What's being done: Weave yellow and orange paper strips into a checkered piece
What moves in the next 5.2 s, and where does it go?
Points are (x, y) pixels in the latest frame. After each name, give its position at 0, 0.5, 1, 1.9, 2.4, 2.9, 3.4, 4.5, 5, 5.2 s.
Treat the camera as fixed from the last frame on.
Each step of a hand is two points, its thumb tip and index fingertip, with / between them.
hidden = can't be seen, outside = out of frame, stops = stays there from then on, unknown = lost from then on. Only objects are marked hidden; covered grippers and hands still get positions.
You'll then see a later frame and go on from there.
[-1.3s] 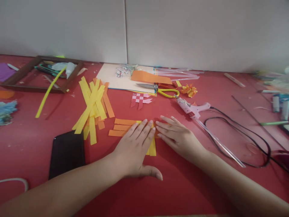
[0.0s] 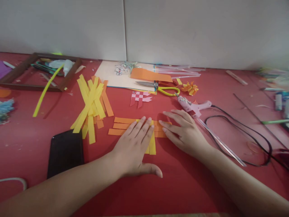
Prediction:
right hand: (166, 128)/(160, 123) (166, 133)/(160, 129) (169, 133)/(163, 132) (173, 133)/(167, 133) (169, 136)/(162, 134) (166, 137)/(159, 131) (165, 137)/(158, 131) (167, 136)/(159, 133) stops

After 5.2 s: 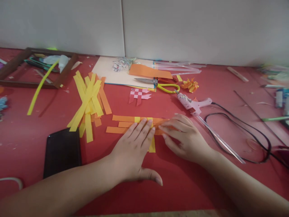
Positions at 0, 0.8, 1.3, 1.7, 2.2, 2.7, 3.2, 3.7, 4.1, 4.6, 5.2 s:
left hand: (162, 181)/(153, 129) (163, 188)/(153, 129) (162, 187)/(153, 129) (164, 187)/(153, 128) (163, 187)/(153, 128) (162, 188)/(153, 129) (163, 187)/(154, 129) (162, 186)/(154, 129) (163, 172)/(158, 126) (129, 131)/(130, 132) (126, 128)/(129, 128)
right hand: (166, 134)/(159, 131) (167, 136)/(159, 134) (169, 137)/(163, 138) (172, 136)/(166, 137) (176, 135)/(182, 143) (179, 136)/(182, 142) (178, 135)/(169, 132) (175, 135)/(166, 133) (174, 136)/(165, 135) (174, 136)/(165, 132) (173, 134)/(164, 131)

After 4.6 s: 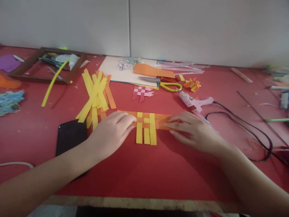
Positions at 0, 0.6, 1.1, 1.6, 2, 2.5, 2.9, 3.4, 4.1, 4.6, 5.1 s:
left hand: (132, 124)/(133, 125) (129, 122)/(131, 122) (127, 122)/(133, 121) (127, 127)/(136, 122) (145, 158)/(149, 129) (146, 163)/(150, 130) (149, 162)/(150, 128) (158, 162)/(153, 131) (160, 163)/(156, 129) (160, 165)/(155, 129) (162, 156)/(153, 128)
right hand: (174, 130)/(165, 127) (173, 129)/(165, 127) (171, 129)/(163, 125) (172, 128)/(161, 127) (172, 128)/(161, 127) (172, 128)/(161, 127) (172, 128)/(160, 126) (173, 128)/(159, 125) (173, 129)/(161, 126) (173, 128)/(161, 126) (175, 122)/(168, 121)

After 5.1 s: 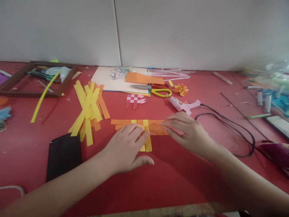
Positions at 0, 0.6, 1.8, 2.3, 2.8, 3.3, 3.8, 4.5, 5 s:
left hand: (157, 163)/(148, 135) (152, 147)/(142, 136) (155, 162)/(147, 131) (154, 162)/(145, 133) (156, 167)/(145, 135) (158, 168)/(145, 137) (157, 168)/(145, 134) (157, 168)/(145, 134) (158, 164)/(145, 134)
right hand: (168, 127)/(161, 127) (151, 128)/(146, 131) (145, 115)/(147, 113) (146, 117)/(146, 111) (147, 119)/(150, 117) (154, 125)/(145, 125) (146, 124)/(146, 126) (146, 124)/(149, 127) (144, 126)/(147, 128)

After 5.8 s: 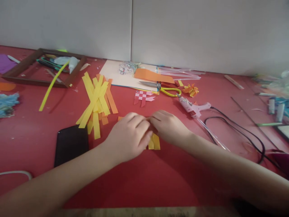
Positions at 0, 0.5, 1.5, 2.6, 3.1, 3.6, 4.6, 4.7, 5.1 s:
woven yellow and orange paper strips: (151, 133) (145, 141) (142, 144) stops
left hand: (151, 132)/(147, 128) (142, 130)/(144, 122) (145, 136)/(146, 125) (145, 138)/(147, 126) (143, 138)/(147, 126) stops
right hand: (151, 125)/(151, 126) (150, 133)/(146, 132) (149, 133)/(146, 134) (149, 133)/(149, 140) (149, 132)/(147, 136) (147, 134)/(147, 138) (148, 133)/(146, 136) stops

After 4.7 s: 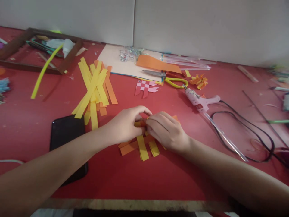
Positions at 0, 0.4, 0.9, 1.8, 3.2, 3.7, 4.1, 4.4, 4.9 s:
woven yellow and orange paper strips: (143, 139) (143, 139) (143, 138) (149, 132) (155, 132) (153, 132) (150, 131) stops
left hand: (144, 130)/(150, 118) (145, 129)/(151, 118) (144, 130)/(149, 117) (146, 130)/(150, 112) (156, 153)/(154, 130) (148, 139)/(150, 125) (148, 136)/(149, 124) (147, 136)/(149, 124) (149, 139)/(148, 123)
right hand: (150, 126)/(146, 129) (150, 125)/(147, 128) (150, 124)/(146, 125) (162, 115)/(156, 112) (168, 128)/(162, 122) (167, 138)/(160, 134) (164, 145)/(158, 143) (164, 140)/(156, 132) (157, 129)/(150, 116)

